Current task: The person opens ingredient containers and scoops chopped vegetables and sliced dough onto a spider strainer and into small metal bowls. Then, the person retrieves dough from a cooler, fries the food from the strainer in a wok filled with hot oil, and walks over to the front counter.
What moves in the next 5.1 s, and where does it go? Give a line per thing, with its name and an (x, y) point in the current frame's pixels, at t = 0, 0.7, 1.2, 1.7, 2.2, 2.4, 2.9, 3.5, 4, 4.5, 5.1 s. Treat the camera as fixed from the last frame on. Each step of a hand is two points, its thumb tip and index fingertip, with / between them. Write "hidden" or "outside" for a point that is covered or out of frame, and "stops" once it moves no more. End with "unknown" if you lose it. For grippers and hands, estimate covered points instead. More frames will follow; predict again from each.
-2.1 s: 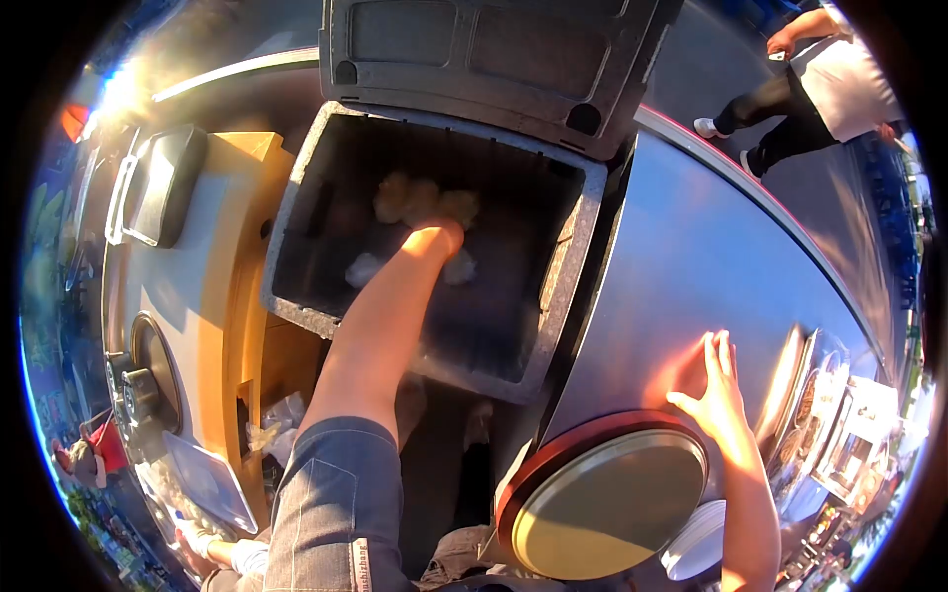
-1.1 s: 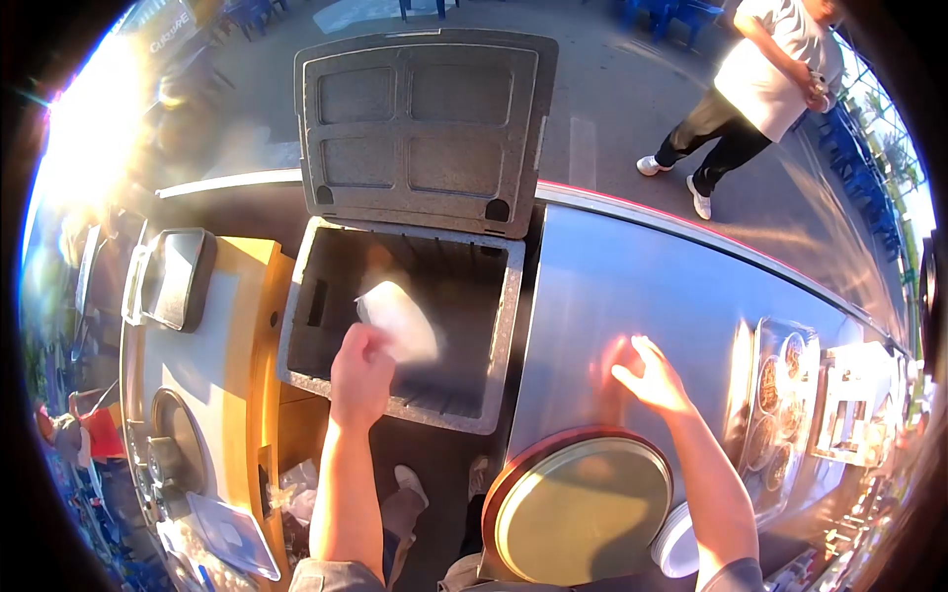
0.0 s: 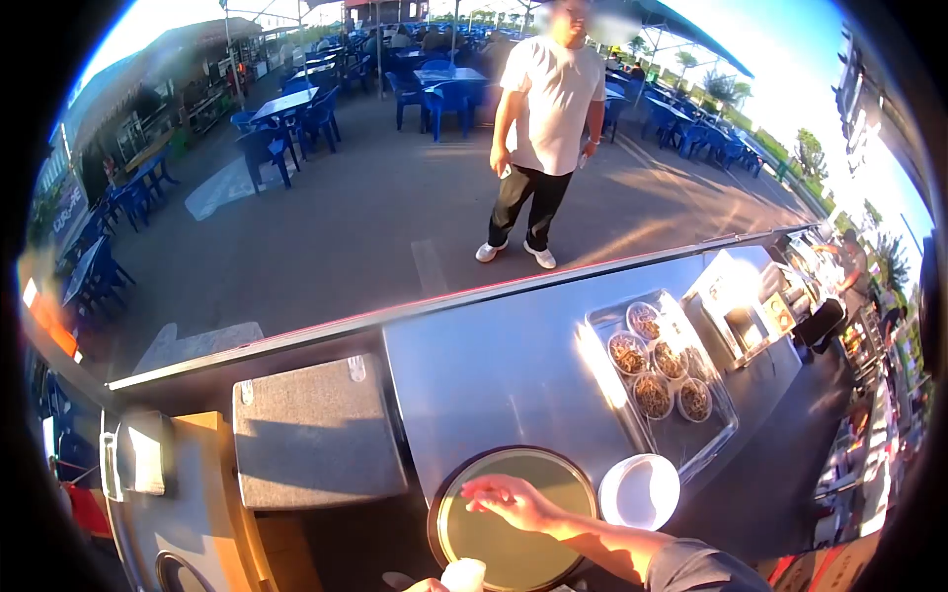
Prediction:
thin clear plastic bag: outside (827, 508) (863, 450) (873, 413) (875, 381) (882, 378) (881, 356) (884, 347) (892, 360) (896, 381) (891, 392)
pale dough piece: hidden hidden hidden hidden (878, 381) (884, 374) (883, 355) (886, 344) (894, 357) (897, 377) (892, 389)

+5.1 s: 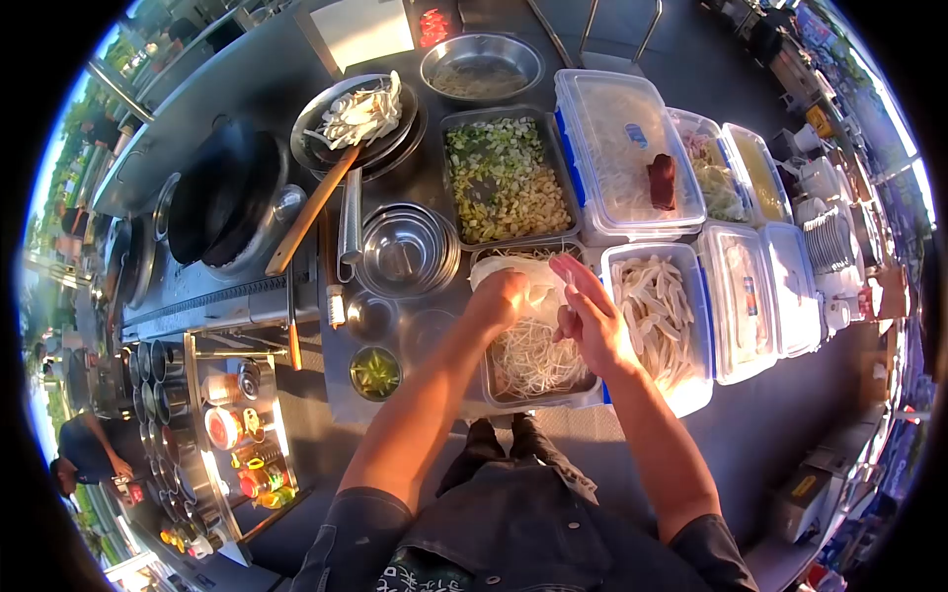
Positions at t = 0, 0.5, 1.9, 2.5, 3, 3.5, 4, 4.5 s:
pale dough piece: (533, 296) (523, 288) (374, 370) stops
long steel ladle with wooden grip: (290, 274) (290, 274) (290, 274) (290, 274) (290, 274) (290, 274) (290, 274) (270, 269)
left hand: (520, 293)/(524, 288) (527, 266)/(535, 262) (366, 380)/(359, 357) (337, 383)/(333, 369) (359, 375)/(354, 367) (315, 457)/(316, 452) (254, 431)/(257, 425) (228, 417)/(233, 415)
right hand: (574, 289)/(567, 260) (581, 270)/(573, 244) (595, 296)/(601, 267) (561, 376)/(566, 352) (525, 454)/(520, 441) (418, 437)/(412, 429) (294, 373)/(310, 370) (247, 315)/(240, 321)

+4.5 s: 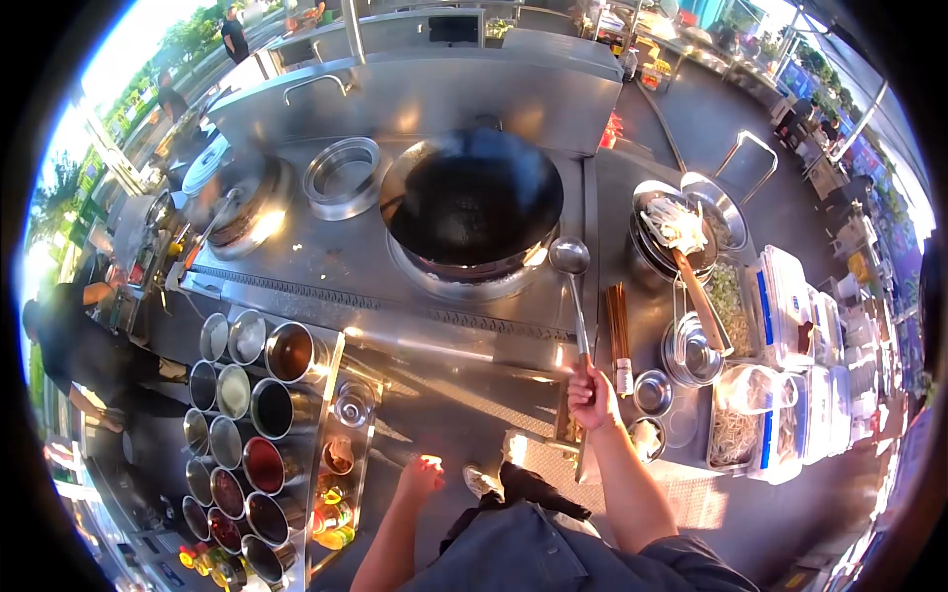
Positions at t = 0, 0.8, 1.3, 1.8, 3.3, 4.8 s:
long steel ladle with wooden grip: (579, 323) (520, 280) (480, 214) (522, 220) (324, 193) (274, 228)
left hand: (435, 465)/(436, 463) (413, 401)/(419, 402) (374, 394)/(378, 393) (393, 361)/(399, 359) (324, 206)/(327, 209) (267, 264)/(272, 264)
right hand: (594, 367)/(573, 369) (573, 346)/(571, 307) (486, 268)/(497, 242) (531, 305)/(549, 279) (570, 464)/(562, 477) (558, 441)/(551, 453)

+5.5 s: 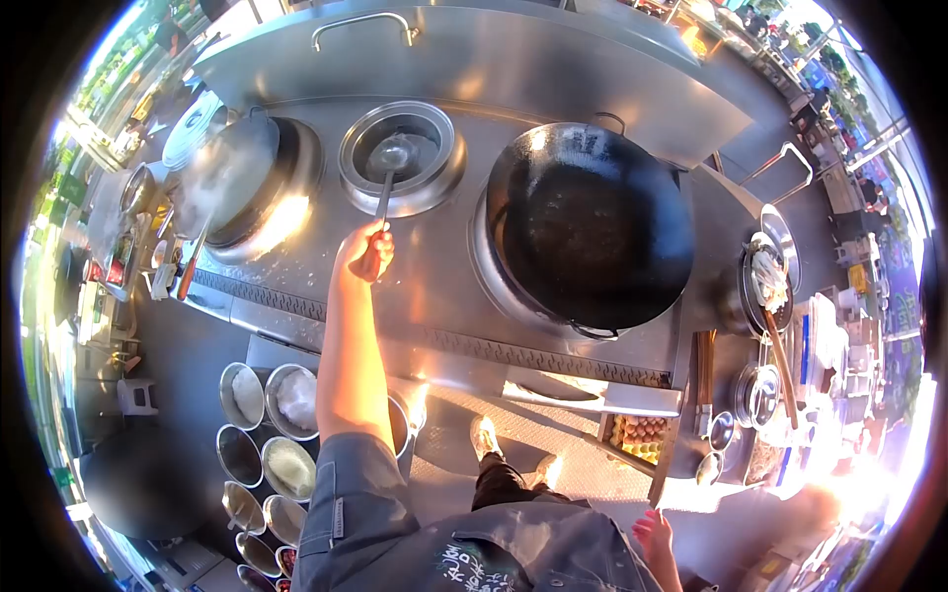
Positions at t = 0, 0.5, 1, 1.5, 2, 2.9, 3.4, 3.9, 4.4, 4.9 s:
long steel ladle with wooden grip: (384, 200) (359, 331) (467, 430) (489, 391) (531, 418) stops
spider strainer with wooden handle: (767, 296) (767, 296) (767, 296) (767, 296) (767, 296) (715, 247) (557, 177) (569, 179) (676, 208) (774, 297)
pile of pale sliced strips: (769, 280) (769, 280) (769, 280) (769, 280) (769, 280) (705, 205) (563, 224) (580, 232) stops
left hand: (381, 220)/(383, 231) (364, 372)/(367, 371) (474, 468)/(468, 462) (477, 435)/(464, 422) (766, 447)/(762, 452) (754, 441)/(754, 432) (571, 379)/(567, 369) (565, 390)/(557, 369) (703, 422)/(705, 415) (794, 399)/(791, 400)
right hand: (659, 508)/(647, 512) (649, 493)/(636, 499) (650, 510)/(638, 513) (658, 533)/(647, 537) (682, 526)/(672, 527) (684, 531)/(675, 535) (672, 532)/(664, 536) (665, 533)/(655, 537) (669, 534)/(660, 538) (675, 547)/(666, 550)

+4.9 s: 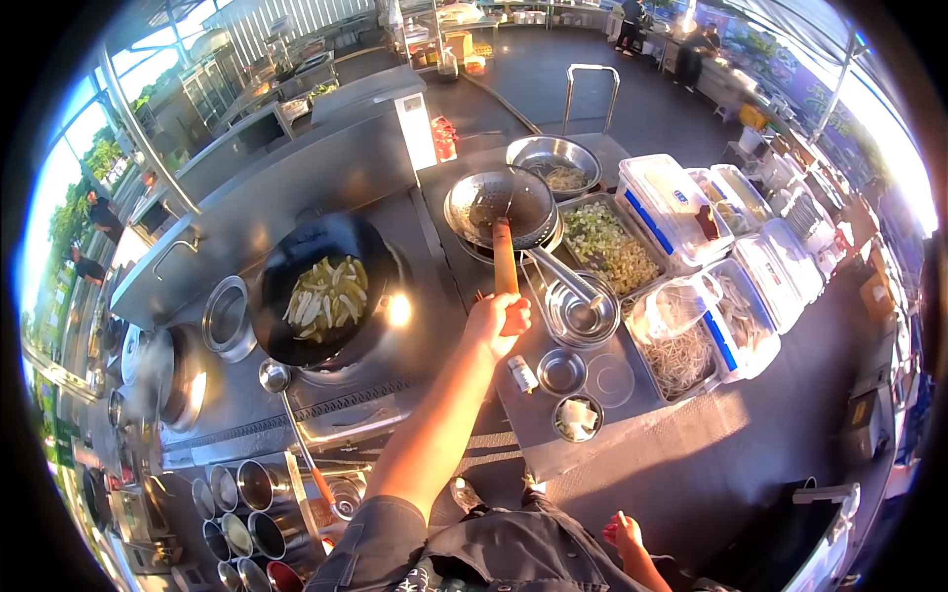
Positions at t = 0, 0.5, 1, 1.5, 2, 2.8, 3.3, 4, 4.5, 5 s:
long steel ladle with wooden grip: (299, 437) (299, 437) (291, 430) (247, 433) (268, 347) (257, 351) (268, 424) (290, 438) (290, 438) hidden
left hand: (513, 294)/(517, 297) (474, 417)/(475, 416) (330, 474)/(331, 473) (278, 478)/(266, 468) (269, 398)/(263, 388) (272, 421)/(260, 410) (280, 465)/(282, 456) outside outside unknown
right hand: (618, 511)/(611, 519) (621, 502)/(615, 510) (583, 483)/(583, 491) (566, 491)/(566, 498) (565, 493)/(562, 500) (559, 485)/(556, 491) (512, 477)/(515, 481) (410, 590)/(416, 591) outside outside

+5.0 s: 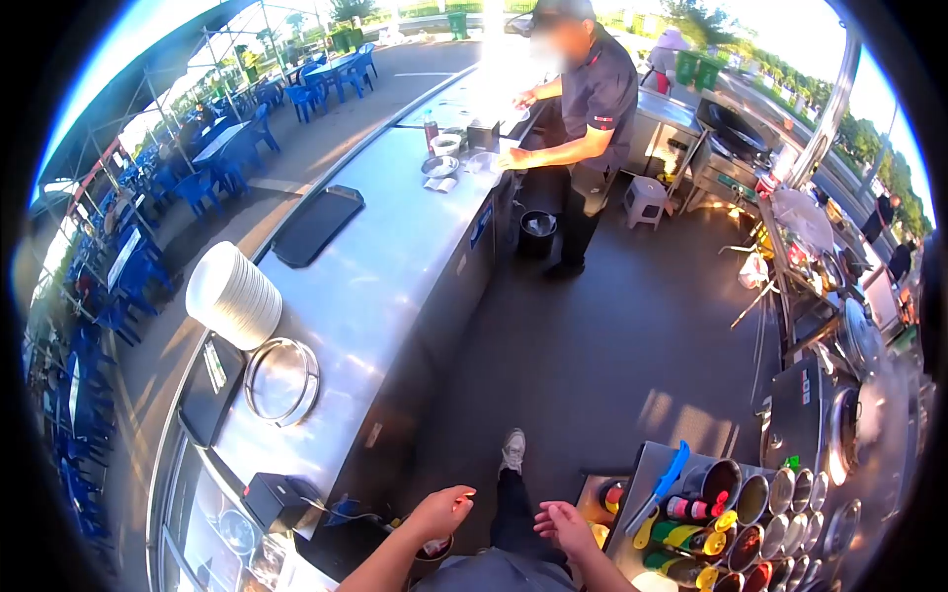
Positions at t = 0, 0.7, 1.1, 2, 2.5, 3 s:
left hand: (469, 505)/(471, 494) (433, 235)/(435, 238) (449, 191)/(451, 194) (515, 148)/(517, 152) (556, 136)/(556, 140) (555, 136)/(547, 134)
right hand: (552, 507)/(540, 506) (532, 116)/(532, 122) (495, 118)/(496, 121) (577, 147)/(579, 150) (608, 148)/(610, 151) (601, 137)/(600, 140)

